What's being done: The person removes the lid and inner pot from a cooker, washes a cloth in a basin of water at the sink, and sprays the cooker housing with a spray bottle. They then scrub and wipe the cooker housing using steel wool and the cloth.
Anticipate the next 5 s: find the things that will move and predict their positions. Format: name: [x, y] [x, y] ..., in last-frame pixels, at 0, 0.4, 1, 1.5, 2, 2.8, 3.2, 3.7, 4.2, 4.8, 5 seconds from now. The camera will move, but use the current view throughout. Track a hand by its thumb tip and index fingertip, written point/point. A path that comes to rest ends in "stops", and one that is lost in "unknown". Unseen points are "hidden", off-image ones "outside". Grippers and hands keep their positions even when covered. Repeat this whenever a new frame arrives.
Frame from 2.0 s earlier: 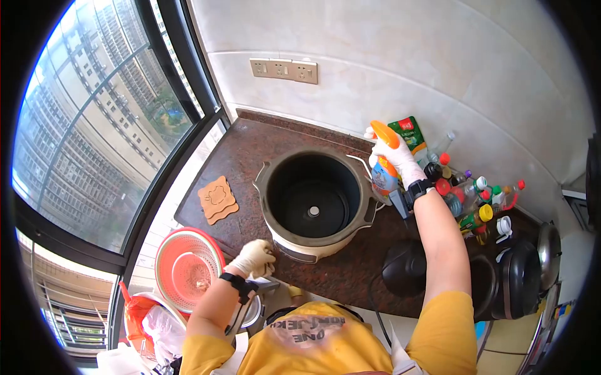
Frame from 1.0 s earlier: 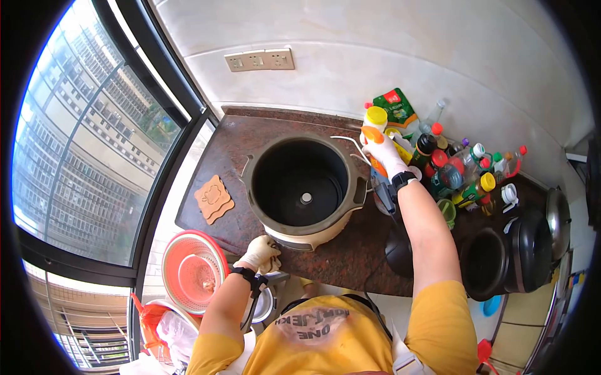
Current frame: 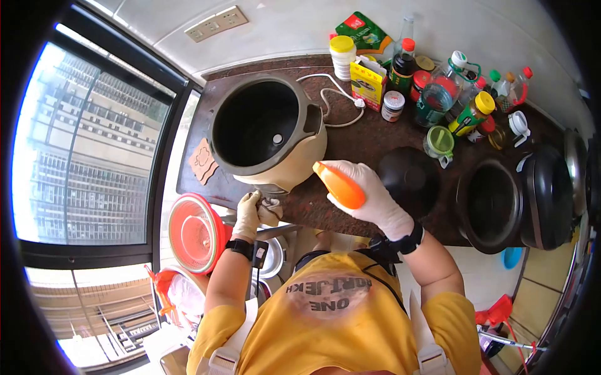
orange and blue spray bottle: [342, 187] [349, 207] [387, 129] [385, 123] stops
beige cloth with dark edging: [269, 211] [283, 233] [273, 256] [308, 224] [336, 170] [307, 157] [304, 159] [326, 142] [328, 142] [325, 148] [319, 169]
left hand: [256, 189]/[261, 191] [273, 210]/[273, 214] [262, 235]/[264, 236] [289, 201]/[294, 196] [271, 174]/[267, 137] [286, 180]/[272, 168] [281, 182]/[275, 170] [282, 178]/[274, 167] [292, 161]/[281, 162] [292, 151]/[288, 153] [300, 143]/[294, 149]
right hand: [329, 191]/[323, 162] [338, 208]/[336, 189] [377, 109]/[389, 87] [375, 175]/[396, 145] [339, 179]/[344, 157] [301, 154]/[299, 142] [300, 158]/[298, 149] [323, 135]/[325, 126] [331, 133]/[331, 126] [323, 144]/[320, 142] [318, 163]/[318, 156]

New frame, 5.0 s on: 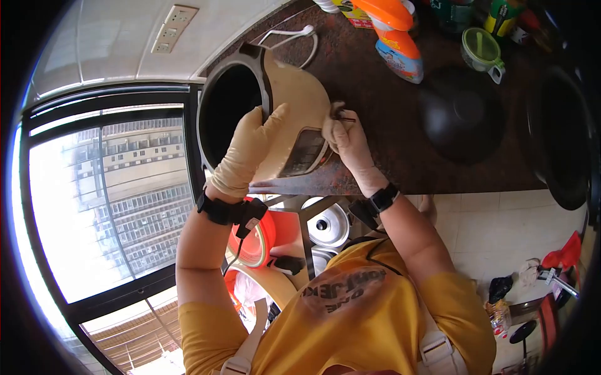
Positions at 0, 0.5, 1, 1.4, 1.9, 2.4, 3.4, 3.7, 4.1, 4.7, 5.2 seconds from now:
beige cloth with dark edging: [335, 127] [299, 116] [338, 127] [358, 172] [352, 211] [399, 261] hidden hidden hidden hidden hidden
left hand: [287, 107]/[289, 115] [279, 98]/[283, 117] [266, 103]/[248, 89] [341, 172]/[342, 143] [275, 257]/[295, 237] [399, 259]/[418, 223] unknown
right hand: [330, 120]/[328, 111] [300, 111]/[299, 101] [339, 109]/[330, 106] [353, 153]/[340, 147] [424, 155]/[410, 141] [397, 273]/[395, 251] unknown

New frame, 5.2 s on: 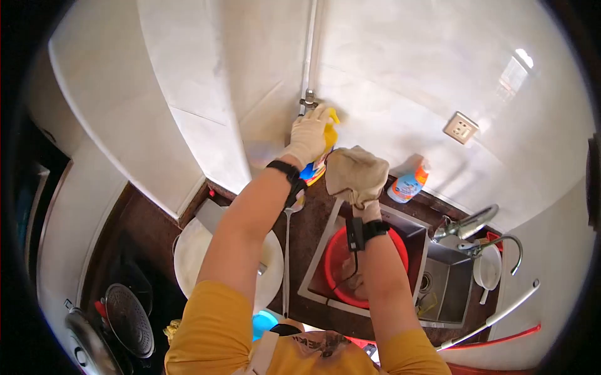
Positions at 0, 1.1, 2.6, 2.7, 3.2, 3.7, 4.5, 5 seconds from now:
beige cloth with dark edging: [357, 174] [384, 238] hidden hidden hidden hidden hidden hidden
left hand: [322, 130]/[326, 107] [330, 183]/[323, 152] unknown
right hand: [356, 163]/[351, 161] [389, 227]/[382, 223] unknown

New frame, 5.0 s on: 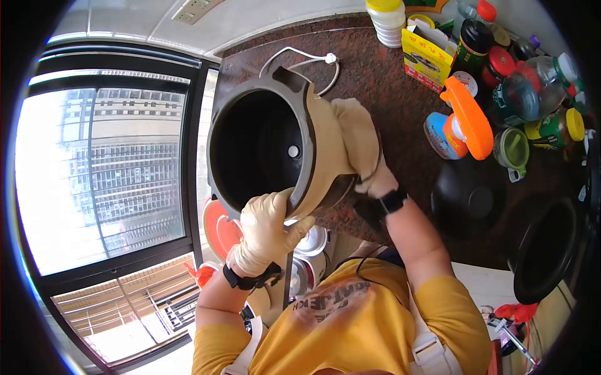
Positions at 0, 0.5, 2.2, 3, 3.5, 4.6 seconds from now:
cream cooker housing: [281, 146] [276, 147] [287, 156] [296, 165] [294, 159] [300, 163]
beige cloth with dark edging: [357, 139] [342, 147] [368, 164] [360, 197] [354, 201] [372, 195]
left hand: [313, 218]/[292, 189] [313, 213]/[293, 190] [330, 173]/[323, 172] [339, 198]/[346, 175] [325, 242]/[324, 194] [360, 165]/[358, 156]
right hand: [348, 114]/[329, 104] [325, 113]/[316, 104] [364, 138]/[353, 136] [328, 199]/[339, 175] [329, 191]/[334, 171] [341, 190]/[338, 183]

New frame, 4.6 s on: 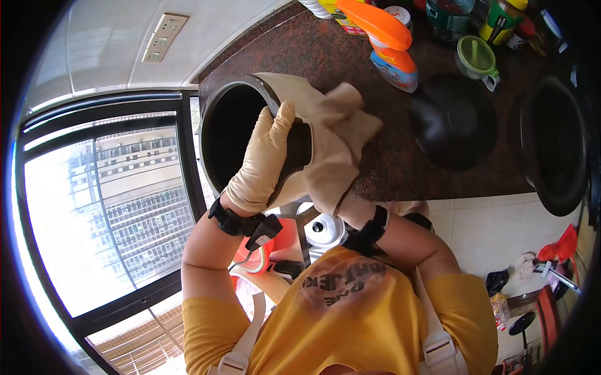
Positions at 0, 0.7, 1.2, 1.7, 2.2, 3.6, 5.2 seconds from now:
cream cooker housing: [268, 138] [272, 139] [256, 119] [246, 119] [243, 113] [246, 107] [229, 96]
beige cloth with dark edging: [338, 142] [332, 136] [319, 137] [300, 132] [307, 106] [307, 127] [294, 67]
left hand: [296, 105]/[300, 104] [305, 150]/[301, 139] [290, 91]/[295, 92] [280, 164]/[265, 152] [284, 156]/[268, 141] [267, 99]/[269, 108] [223, 67]/[262, 73]
right hand: [305, 146]/[302, 142] [305, 136]/[303, 119] [284, 149]/[281, 131] [285, 116]/[283, 101] [279, 111]/[272, 93] [259, 127]/[276, 90] [272, 75]/[277, 61]

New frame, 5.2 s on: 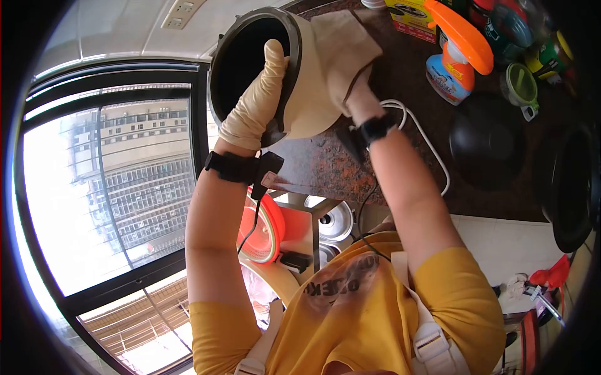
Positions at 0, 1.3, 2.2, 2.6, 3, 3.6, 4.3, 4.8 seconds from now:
cream cooker housing: [275, 75] [263, 91] [259, 109] [257, 110] [275, 123] [291, 119] [267, 117] [263, 119]
beige cloth with dark edging: [344, 54] [325, 120] [312, 134] [342, 125] [353, 141] [337, 145] [325, 121] [326, 114]
left hand: [278, 39]/[314, 55] [296, 127]/[278, 79] [293, 91]/[292, 86] [263, 148]/[262, 134] [287, 158]/[278, 159] [309, 165]/[292, 150] [318, 177]/[289, 151] [317, 177]/[283, 154]
right hand: [318, 59]/[324, 45] [293, 113]/[289, 110] [298, 110]/[298, 97] [326, 124]/[328, 110] [342, 142]/[344, 138] [332, 126]/[330, 118] [296, 110]/[295, 100] [310, 112]/[307, 106]

